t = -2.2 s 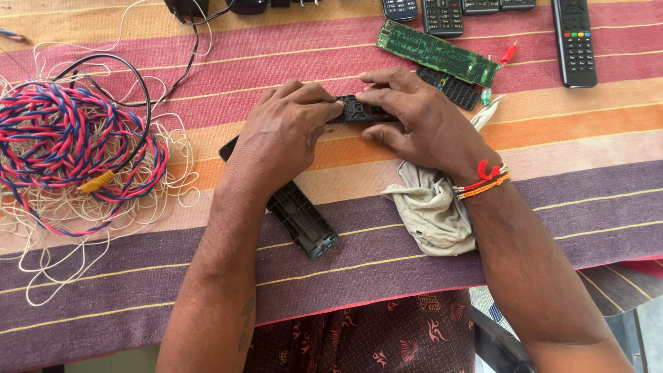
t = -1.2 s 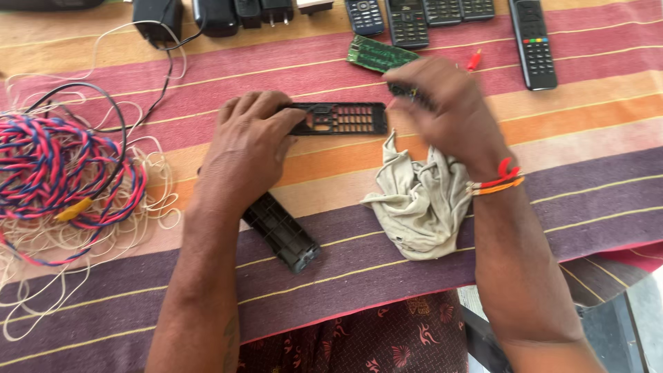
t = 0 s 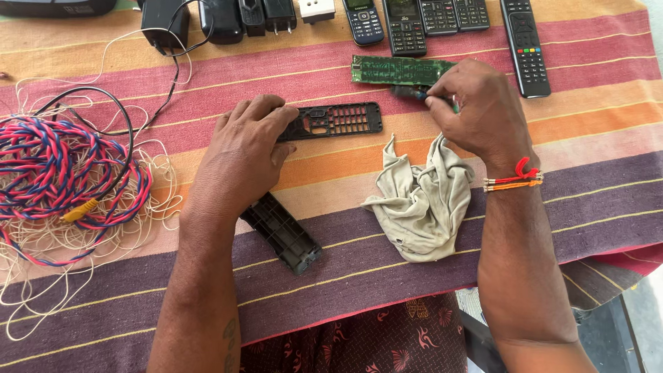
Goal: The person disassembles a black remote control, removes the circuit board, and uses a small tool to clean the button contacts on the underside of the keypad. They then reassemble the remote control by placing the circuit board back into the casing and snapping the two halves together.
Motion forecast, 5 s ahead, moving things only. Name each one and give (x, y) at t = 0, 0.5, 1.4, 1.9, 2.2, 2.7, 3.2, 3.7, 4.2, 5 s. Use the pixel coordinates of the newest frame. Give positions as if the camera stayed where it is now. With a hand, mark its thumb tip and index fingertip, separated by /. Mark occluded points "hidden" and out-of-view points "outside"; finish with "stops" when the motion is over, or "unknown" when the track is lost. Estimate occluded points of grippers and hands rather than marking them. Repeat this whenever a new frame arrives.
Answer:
black rubber keypad: (416, 95) (392, 115) (326, 148) (349, 141) (347, 119) (333, 113) (334, 121) (337, 122) stops
left hand: (294, 150)/(294, 108) (311, 130)/(309, 116) (327, 137)/(329, 107) (337, 151)/(350, 114) (330, 145)/(322, 111) (307, 115)/(301, 97) (306, 123)/(310, 115) (308, 123)/(311, 113) (303, 120)/(306, 114) (323, 139)/(319, 116)
right hand: (430, 100)/(434, 90) (407, 109)/(403, 104) (364, 128)/(365, 113) (371, 119)/(361, 112) (376, 103)/(376, 79) (363, 108)/(361, 83) (364, 112)/(360, 91) (364, 112)/(360, 91) (360, 117)/(359, 98) (356, 110)/(358, 98)

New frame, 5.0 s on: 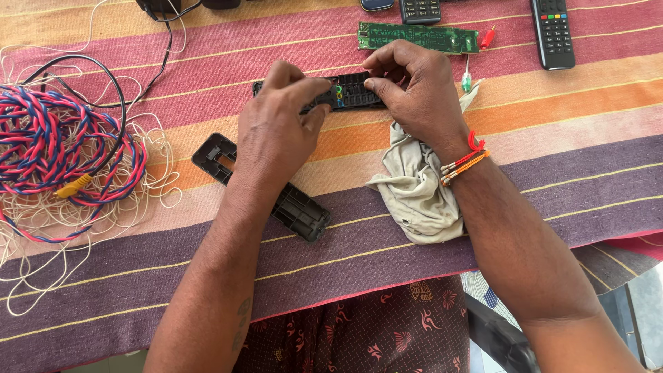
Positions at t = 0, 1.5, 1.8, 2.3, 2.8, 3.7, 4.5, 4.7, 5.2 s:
black remote front casing: (321, 93) (321, 90) (322, 90) (326, 92) (330, 86) (310, 53) (316, 54) (316, 59) (339, 62)
black rubber keypad: (347, 91) (347, 90) (348, 90) (349, 99) (353, 102) (338, 90) (343, 95) (341, 101) (356, 110)
small green-handled screwdriver: (466, 78) (466, 78) (466, 78) (466, 78) (466, 78) (466, 78) (470, 73) (454, 57) (389, 102)
left hand: (328, 113)/(324, 88) (335, 113)/(324, 83) (328, 112)/(321, 81) (320, 116)/(308, 71) (321, 101)/(282, 47) (339, 104)/(343, 89) (338, 114)/(343, 99) (338, 119)/(344, 99) (346, 127)/(353, 93)
right hand: (364, 81)/(366, 68) (358, 94)/(361, 62) (358, 99)/(363, 76) (365, 111)/(365, 74) (374, 111)/(369, 97) (358, 100)/(355, 79) (473, 68)/(475, 60) (461, 61)/(456, 53) (397, 103)/(384, 100)

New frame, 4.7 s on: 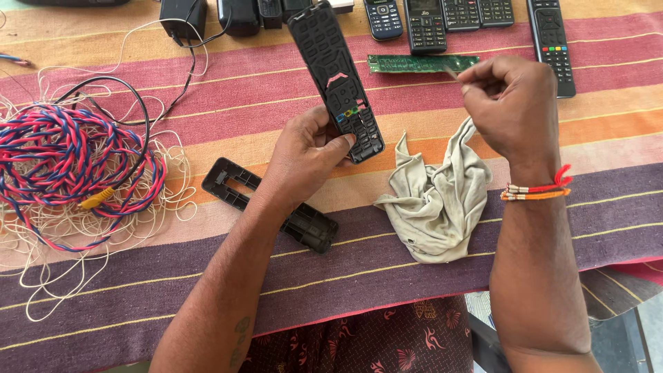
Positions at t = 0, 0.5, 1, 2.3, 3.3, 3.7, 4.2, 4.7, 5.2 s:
black remote front casing: (335, 83) (357, 86) (362, 92) (373, 103) (383, 120) (380, 121) (378, 126) (371, 118) (365, 110)
black rubber keypad: (354, 120) (369, 129) (372, 134) (374, 139) (379, 156) (377, 156) (374, 162) (370, 154) (368, 147)
small green-handled screwdriver: (463, 83) (401, 123) (405, 123) (417, 94) hidden hidden hidden (407, 120) (405, 117)
left hand: (352, 137)/(357, 119) (359, 145)/(366, 113) (363, 149)/(368, 116) (362, 148)/(370, 122) (368, 144)/(374, 142) (364, 130)/(374, 140) (363, 139)/(366, 148) (355, 133)/(354, 146) (358, 132)/(360, 124)
right hand: (470, 86)/(465, 78) (408, 123)/(395, 120) (401, 129)/(391, 126) (403, 104)/(394, 102) (375, 127)/(374, 116) (375, 123)/(371, 115) (373, 120)/(377, 112) (374, 131)/(372, 116) (381, 129)/(372, 113)

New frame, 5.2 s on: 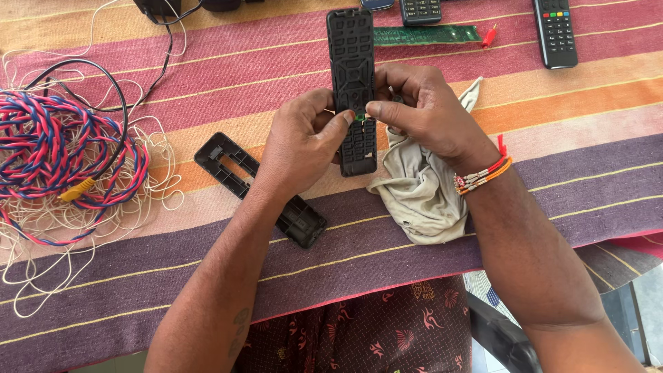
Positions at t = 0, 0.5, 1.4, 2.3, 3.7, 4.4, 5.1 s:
black remote front casing: (352, 91) (352, 90) (350, 85) (351, 89) (357, 80) (332, 72) (330, 76)
black rubber keypad: (356, 131) (357, 131) (352, 127) (354, 129) (354, 122) (350, 112) (348, 112)
left hand: (345, 115)/(348, 107) (344, 111)/(352, 108) (343, 116)/(348, 91) (346, 120)/(348, 103) (349, 115)/(351, 100) (337, 105)/(340, 92) (338, 110)/(332, 80)
right hand: (369, 112)/(360, 95) (362, 125)/(353, 96) (379, 102)/(356, 88) (363, 113)/(359, 94) (362, 122)/(360, 99) (359, 118)/(352, 98) (361, 112)/(350, 95)

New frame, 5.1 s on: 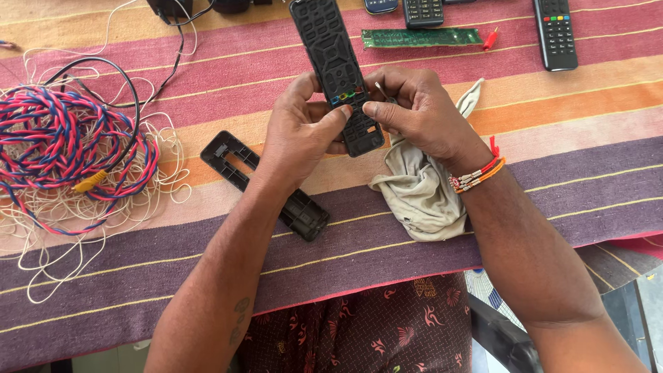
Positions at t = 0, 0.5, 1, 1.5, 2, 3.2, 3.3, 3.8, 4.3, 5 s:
black remote front casing: (336, 75) (338, 72) (334, 127) (369, 154) (355, 141) (334, 88) (333, 87) (332, 85) (326, 79) (316, 86)
black rubber keypad: (353, 110) (357, 109) (365, 96) (380, 117) (373, 102) (368, 102) (368, 102) (368, 101) (359, 93) (348, 101)
small green-handled screwdriver: (386, 96) (382, 99) (396, 119) (413, 143) (410, 113) (392, 92) (391, 91) (394, 90) (390, 83) (385, 91)
left hand: (343, 108)/(338, 80) (341, 105)/(343, 86) (360, 117)/(340, 105) (368, 141)/(359, 128) (371, 124)/(370, 102) (356, 114)/(359, 108) (356, 114)/(359, 109) (355, 113)/(355, 106) (347, 108)/(346, 97) (354, 106)/(347, 99)
right hand: (365, 110)/(355, 94) (360, 117)/(360, 101) (378, 99)/(386, 92) (379, 115)/(401, 110) (377, 106)/(389, 93) (375, 112)/(378, 104) (375, 112)/(376, 104) (371, 110)/(375, 101) (387, 105)/(373, 90) (376, 109)/(365, 98)

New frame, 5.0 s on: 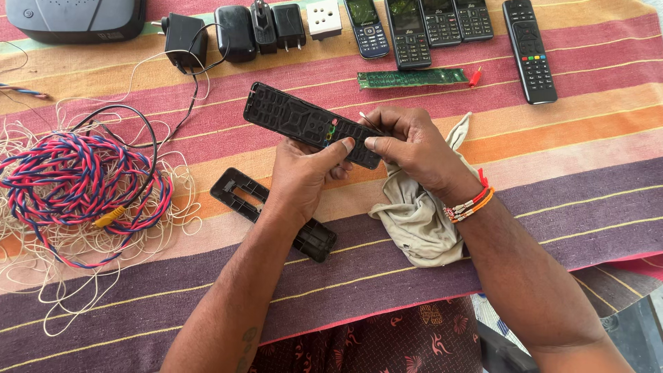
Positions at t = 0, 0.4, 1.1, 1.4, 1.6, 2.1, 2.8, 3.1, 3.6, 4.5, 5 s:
black remote front casing: (314, 125) (312, 124) (312, 121) (309, 121) (309, 120) (308, 115) (314, 115) (311, 112) (319, 116) (342, 102) (341, 119)
black rubber keypad: (343, 138) (342, 139) (345, 136) (340, 136) (341, 136) (339, 133) (343, 131) (340, 130) (345, 141) (357, 127) (363, 137)
left hand: (348, 142)/(342, 136) (349, 145)/(344, 141) (355, 147)/(348, 140) (351, 145)/(342, 138) (351, 145)/(345, 138) (348, 144)/(343, 140) (343, 147)/(346, 142) (345, 151)/(341, 141) (349, 158)/(340, 140) (332, 143)/(339, 115) (355, 151)/(357, 147)
right hand: (369, 144)/(359, 134) (364, 150)/(358, 137) (362, 146)/(359, 137) (369, 149)/(357, 129) (364, 147)/(356, 130) (361, 150)/(358, 133) (361, 154)/(356, 133) (360, 157)/(354, 136) (367, 142)/(369, 133) (369, 126)/(365, 123) (374, 131)/(366, 129)

